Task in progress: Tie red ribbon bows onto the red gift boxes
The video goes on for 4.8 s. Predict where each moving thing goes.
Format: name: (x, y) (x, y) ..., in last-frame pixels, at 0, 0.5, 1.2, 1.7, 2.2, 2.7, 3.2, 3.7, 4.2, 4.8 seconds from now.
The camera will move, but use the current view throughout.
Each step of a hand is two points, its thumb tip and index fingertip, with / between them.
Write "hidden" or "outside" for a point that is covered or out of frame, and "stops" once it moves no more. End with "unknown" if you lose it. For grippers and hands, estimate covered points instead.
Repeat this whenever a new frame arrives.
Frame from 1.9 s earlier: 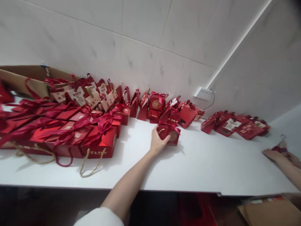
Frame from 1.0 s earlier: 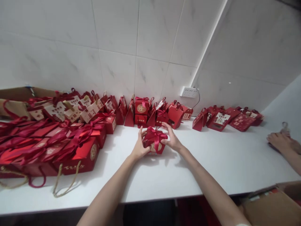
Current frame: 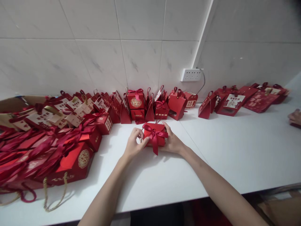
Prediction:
red gift box with bow and gold rope handles: (154, 135) (154, 137) (154, 138) (153, 137) (153, 137) (154, 137) (154, 138) (155, 138) (159, 146) (161, 194)
left hand: (148, 136)/(143, 140) (152, 141)/(146, 123) (145, 132)/(146, 130) (145, 135)/(141, 138) (143, 134)/(139, 134) (145, 134)/(142, 133) (145, 133)/(143, 133) (147, 132)/(145, 131) (151, 143)/(149, 135) (144, 188)/(139, 198)
right hand: (156, 149)/(163, 120) (157, 149)/(162, 120) (157, 149)/(161, 121) (158, 148)/(161, 121) (159, 147)/(161, 121) (157, 148)/(161, 121) (156, 147)/(160, 121) outside/(184, 218) (197, 203)/(186, 172) (167, 219)/(175, 163)

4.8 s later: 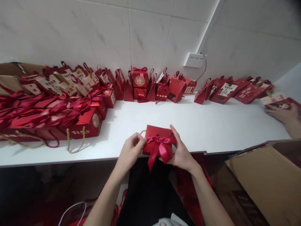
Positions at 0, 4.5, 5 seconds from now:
red gift box with bow and gold rope handles: (159, 143) (234, 194) (280, 225)
left hand: (147, 137)/(142, 143) outside unknown

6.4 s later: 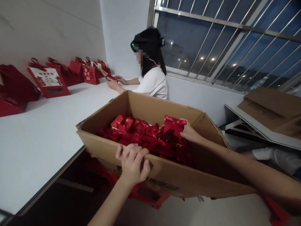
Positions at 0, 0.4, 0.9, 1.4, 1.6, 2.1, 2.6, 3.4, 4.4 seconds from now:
red gift box with bow and gold rope handles: (173, 131) (141, 127) hidden hidden hidden hidden hidden hidden hidden
left hand: (146, 158)/(148, 153) (146, 160)/(149, 153) (147, 177)/(147, 151) unknown
right hand: (172, 132)/(175, 122) (141, 132)/(144, 121) (137, 135)/(139, 130) (40, 172)/(31, 162) unknown

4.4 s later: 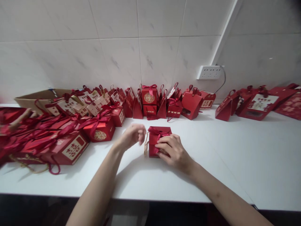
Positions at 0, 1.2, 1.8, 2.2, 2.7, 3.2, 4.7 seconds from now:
red gift box with bow and gold rope handles: (159, 141) (161, 147) (160, 147) (158, 146) (156, 142) (163, 148) (164, 144)
left hand: (147, 126)/(147, 134) (166, 145)/(160, 130) (163, 142)/(157, 129) (159, 137)/(153, 126) (156, 133)/(153, 125) (155, 131)/(152, 133) (159, 130)/(153, 130)

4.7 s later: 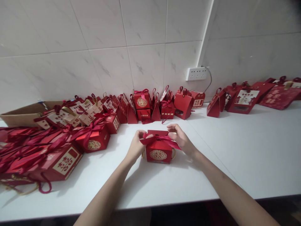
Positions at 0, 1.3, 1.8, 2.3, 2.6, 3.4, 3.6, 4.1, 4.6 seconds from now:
red gift box with bow and gold rope handles: (159, 148) (160, 136) (159, 136) (160, 137) (162, 128) (160, 136) stops
left hand: (152, 134)/(147, 135) (154, 147)/(152, 126) (155, 139)/(145, 124) (158, 144)/(150, 124) (148, 136)/(145, 126) (138, 132)/(140, 128) (131, 128)/(134, 126) (155, 145)/(154, 146) (158, 149)/(158, 150)
right hand: (168, 133)/(168, 129) (163, 150)/(167, 120) (164, 146)/(166, 120) (163, 146)/(166, 121) (168, 136)/(172, 117) (171, 136)/(162, 129) (160, 147)/(167, 122) (161, 144)/(165, 124) (160, 145)/(164, 125)

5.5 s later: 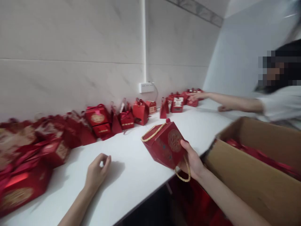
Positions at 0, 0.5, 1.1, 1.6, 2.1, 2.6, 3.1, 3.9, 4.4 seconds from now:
red gift box with bow and gold rope handles: (166, 144) outside outside outside outside hidden hidden hidden hidden
red gift box with bow and round gold emblem: (23, 187) (23, 187) (23, 187) (23, 187) (23, 187) (23, 187) (23, 187) outside outside
left hand: (109, 158)/(108, 164) (283, 191)/(284, 165) (291, 190)/(278, 169) (293, 191)/(277, 170) (293, 192)/(277, 170) (270, 196)/(278, 169) (141, 152)/(147, 149) (142, 158)/(143, 157) (144, 157)/(144, 157)
right hand: (179, 141)/(169, 143) outside outside outside outside outside (230, 143)/(228, 145) (22, 209)/(31, 170) (37, 225)/(29, 188)

